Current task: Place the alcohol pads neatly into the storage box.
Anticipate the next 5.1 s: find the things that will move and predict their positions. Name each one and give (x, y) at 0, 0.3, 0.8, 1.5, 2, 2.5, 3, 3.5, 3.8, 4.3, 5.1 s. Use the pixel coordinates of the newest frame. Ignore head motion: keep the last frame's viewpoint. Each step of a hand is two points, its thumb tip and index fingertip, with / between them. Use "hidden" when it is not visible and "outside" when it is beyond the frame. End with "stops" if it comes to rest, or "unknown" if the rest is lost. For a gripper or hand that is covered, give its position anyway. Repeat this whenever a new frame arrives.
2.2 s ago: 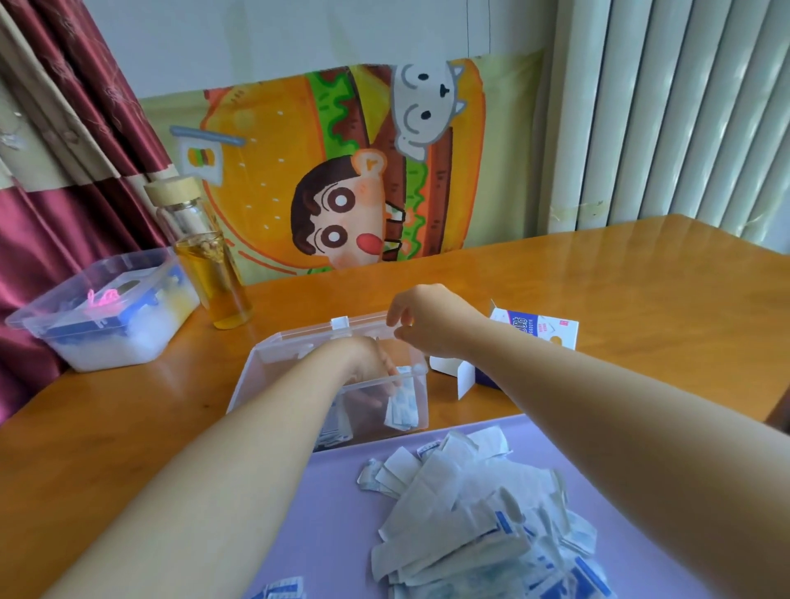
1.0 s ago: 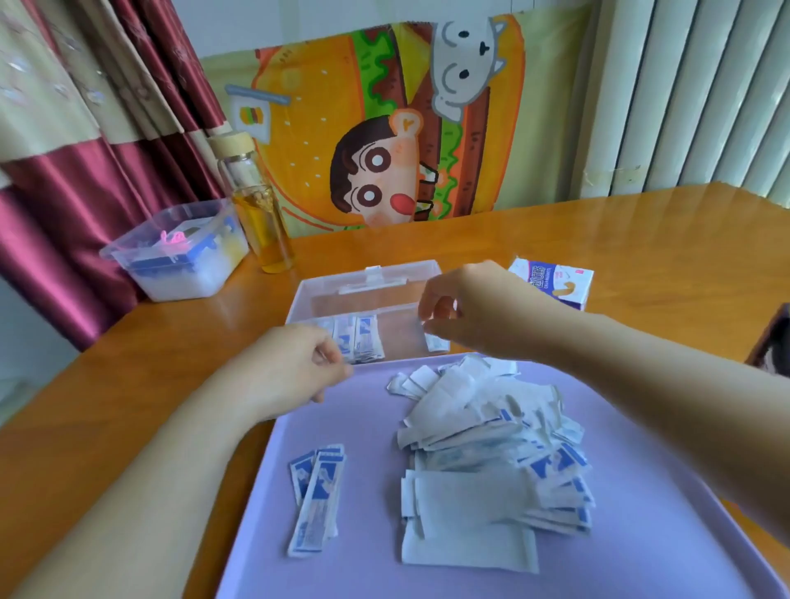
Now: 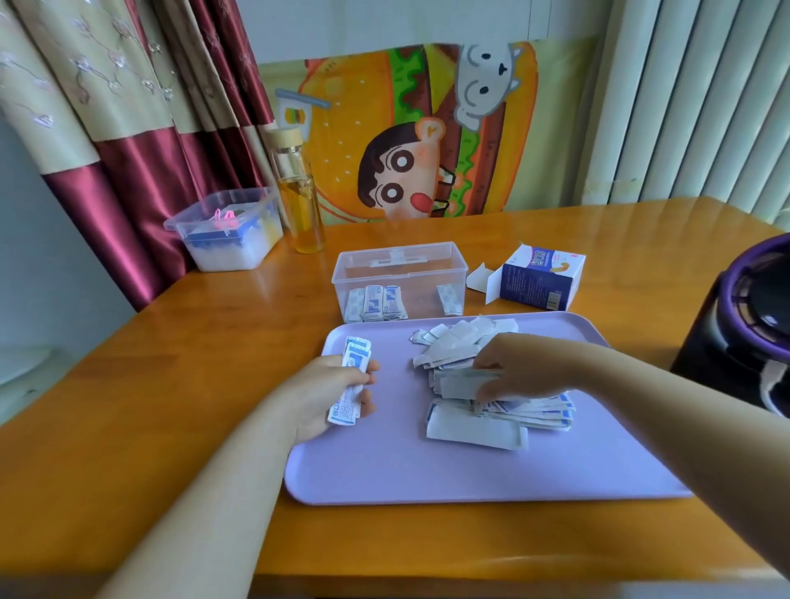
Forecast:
small stack of blue-and-white pads: (351, 380) (371, 381) (374, 391) (365, 384) (370, 388) (362, 387) (354, 384) (363, 371) stops
bunch of pale white pads: (470, 384) (460, 347) (407, 366) (403, 365) (407, 375) (405, 382) (409, 372) (431, 357) (416, 350) (417, 374) (411, 371)
left hand: (368, 376)/(382, 369) (394, 352)/(405, 344) (403, 359)/(411, 352) (396, 359)/(400, 345) (408, 366)/(418, 355) (401, 358)/(400, 356) (344, 334)/(369, 354) (368, 354)/(352, 326) (422, 346)/(440, 338) (430, 363)/(451, 359) (436, 363)/(457, 364)
right hand: (471, 393)/(493, 394) (451, 354)/(453, 351) (400, 354)/(384, 381) (408, 357)/(395, 370) (430, 349)/(402, 358) (399, 357)/(407, 335) (408, 359)/(396, 349) (434, 349)/(418, 340) (412, 346)/(407, 343) (414, 322)/(393, 320) (398, 335)/(401, 320)

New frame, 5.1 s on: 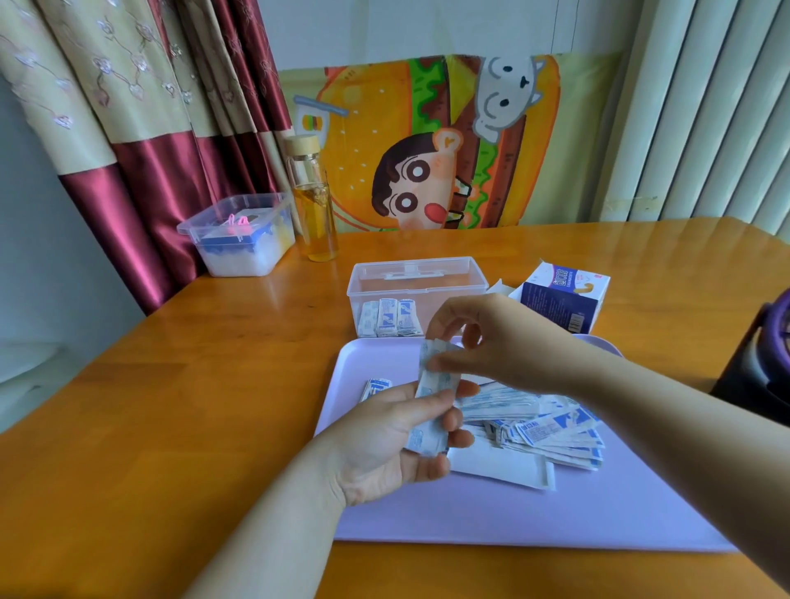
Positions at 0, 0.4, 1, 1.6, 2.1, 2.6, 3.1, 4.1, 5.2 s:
small stack of blue-and-white pads: (375, 390) (375, 390) (375, 390) (375, 390) (375, 390) (375, 390) (375, 390) (379, 410) (392, 388)
bunch of pale white pads: (433, 398) (433, 391) (443, 289) (448, 230) (451, 266) (468, 310) (472, 310) (465, 314) (465, 314)
left hand: (462, 392)/(484, 393) (456, 380)/(485, 371) (443, 289)/(449, 284) (449, 225)/(454, 232) (442, 277)/(452, 273) (461, 300)/(447, 299) (461, 293)/(455, 304) (385, 423)/(359, 396) (375, 386)/(388, 360)
right hand: (421, 359)/(425, 343) (427, 476)/(385, 331) (426, 347)/(404, 249) (453, 219)/(452, 214) (455, 242)/(460, 231) (475, 256)/(463, 245) (478, 260)/(464, 249) (385, 410)/(362, 363) (400, 386)/(384, 360)

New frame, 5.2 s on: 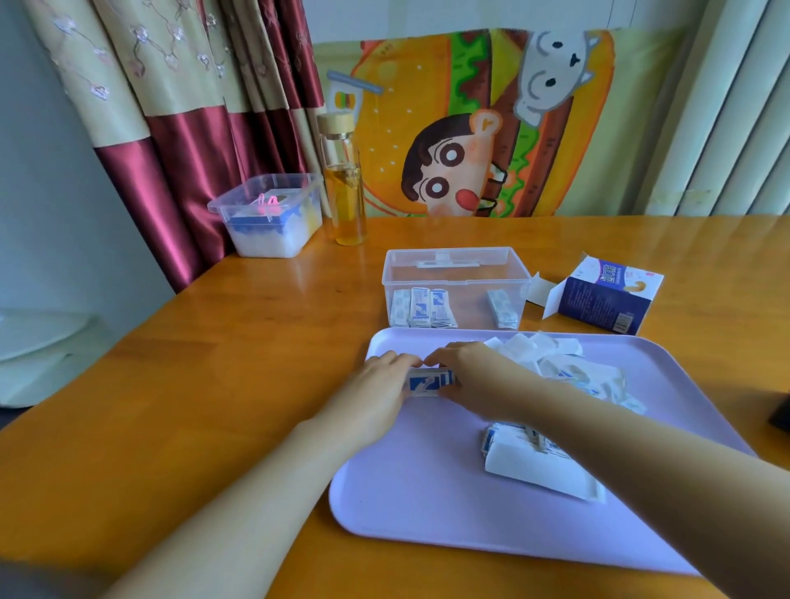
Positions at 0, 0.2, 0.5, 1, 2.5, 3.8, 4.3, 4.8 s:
small stack of blue-and-white pads: (426, 382) (429, 384) (431, 343) (444, 231) (442, 309) stops
thick stack of blue-and-white pads: hidden hidden hidden hidden hidden hidden (611, 434) (584, 438)
left hand: (409, 378)/(422, 351) (405, 381)/(425, 368) (430, 346)/(443, 352) (448, 227)/(449, 204) (416, 283)/(433, 291) (418, 263)/(437, 264) (514, 367)/(523, 369) (532, 469)/(534, 433)
right hand: (435, 379)/(418, 352) (440, 376)/(425, 371) (446, 321)/(431, 318) (442, 233)/(440, 234) (453, 276)/(452, 284) (458, 264)/(457, 275) (544, 400)/(531, 392) (591, 465)/(564, 412)

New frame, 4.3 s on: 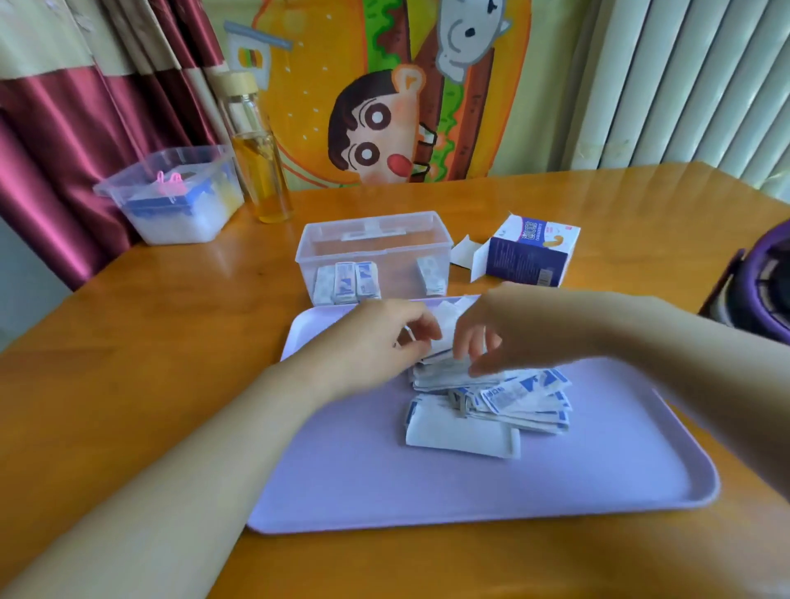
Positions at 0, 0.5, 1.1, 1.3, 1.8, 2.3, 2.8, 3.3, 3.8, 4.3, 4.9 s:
thick stack of blue-and-white pads: (525, 395) (504, 401) (488, 364) (473, 349) (412, 407) (436, 417) (435, 406) (440, 407) (439, 439) (360, 391) (368, 393)
left hand: (431, 339)/(440, 340) (454, 439)/(458, 402) (466, 391)/(465, 359) (478, 343)/(478, 308) (446, 384)/(474, 373) (452, 403)/(472, 392) (427, 376)/(448, 360) (438, 375)/(463, 359) (473, 443)/(487, 421) (397, 370)/(416, 356) (399, 363)/(419, 358)
right hand: (461, 369)/(449, 362) (510, 426)/(487, 377) (536, 346)/(529, 353) (459, 330)/(476, 351) (419, 451)/(402, 384) (425, 398)/(425, 397) (430, 376)/(446, 415) (418, 372)/(419, 398) (429, 329)/(406, 335) (509, 400)/(492, 379) (496, 375)/(493, 384)

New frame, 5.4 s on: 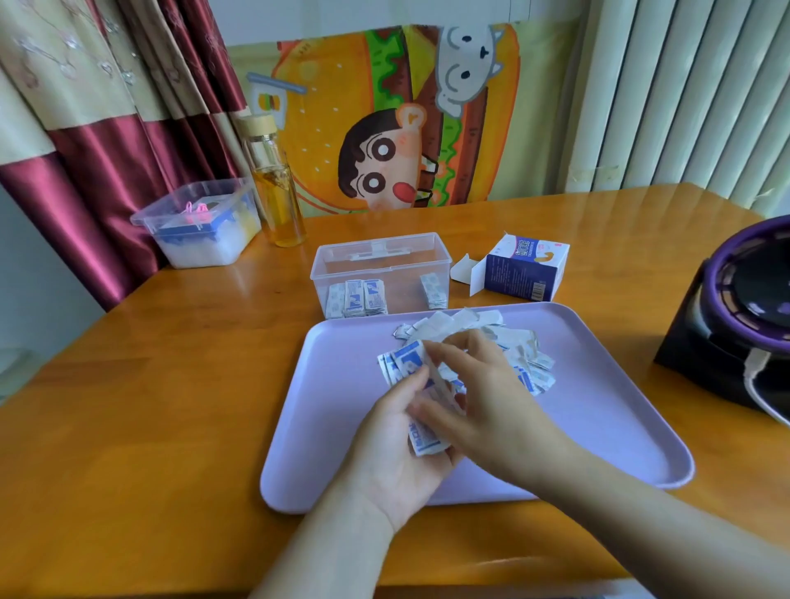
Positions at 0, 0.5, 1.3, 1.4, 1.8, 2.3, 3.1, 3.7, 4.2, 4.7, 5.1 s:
thick stack of blue-and-white pads: (417, 398) (431, 396) (417, 312) (413, 277) (401, 209) (407, 253) (412, 295) stops
left hand: (440, 358)/(465, 348) (467, 398)/(476, 380) (444, 313)/(452, 327) (422, 279)/(434, 298) (399, 207)/(402, 201) (400, 258)/(409, 257) (411, 287)/(402, 291) (407, 289)/(401, 291) (409, 276)/(402, 281) (407, 252)/(423, 256) (451, 430)/(454, 399)
right hand: (406, 395)/(407, 345) (423, 458)/(390, 381) (426, 293)/(402, 293) (425, 257)/(399, 255) (408, 188)/(389, 183) (411, 222)/(399, 210) (436, 212)/(420, 213) (436, 213)/(420, 217) (437, 215)/(420, 218) (451, 267)/(445, 272) (463, 444)/(450, 401)

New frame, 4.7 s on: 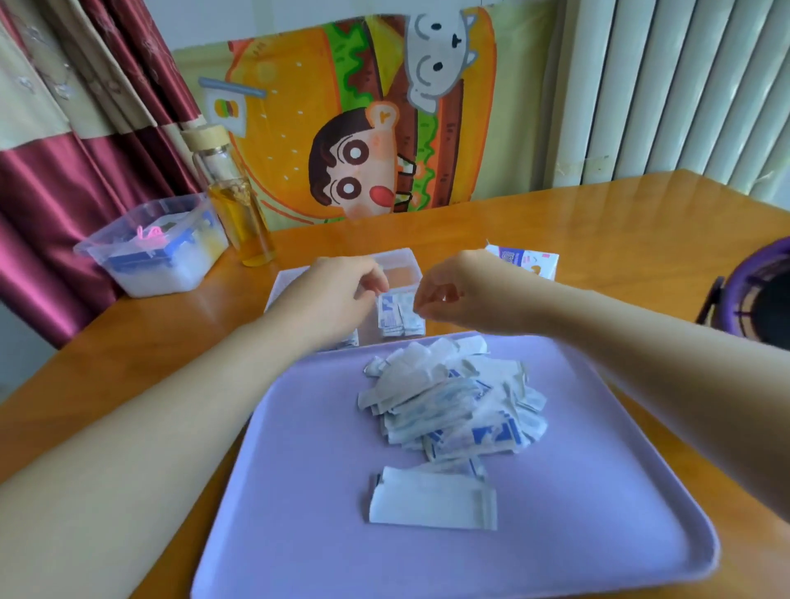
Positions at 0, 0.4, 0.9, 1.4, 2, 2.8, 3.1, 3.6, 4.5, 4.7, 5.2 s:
bunch of white-backed pads: (432, 500) (432, 504) (413, 523) (369, 476) (382, 489) (386, 481) (378, 470) (358, 450) (324, 490) (333, 479) (331, 498)
few blue-and-white pads: hidden hidden hidden (363, 498) (355, 514) (346, 490) (331, 498) (312, 505) (185, 554) (167, 557) (189, 556)
left hand: (368, 286)/(388, 290) (426, 506)/(431, 461) (419, 519)/(410, 504) (386, 457)/(418, 445) (380, 470)/(410, 462) (376, 455)/(389, 438) (343, 474)/(368, 452) (322, 449)/(339, 443) (220, 486)/(208, 509) (199, 488)/(189, 515) (215, 491)/(221, 483)
right hand: (419, 305)/(413, 309) (439, 528)/(425, 465) (420, 524)/(417, 492) (383, 435)/(385, 414) (379, 459)/(383, 445) (378, 450)/(387, 447) (367, 438)/(378, 437) (355, 414)/(370, 426) (292, 482)/(320, 421) (308, 464)/(334, 447) (340, 468)/(333, 432)

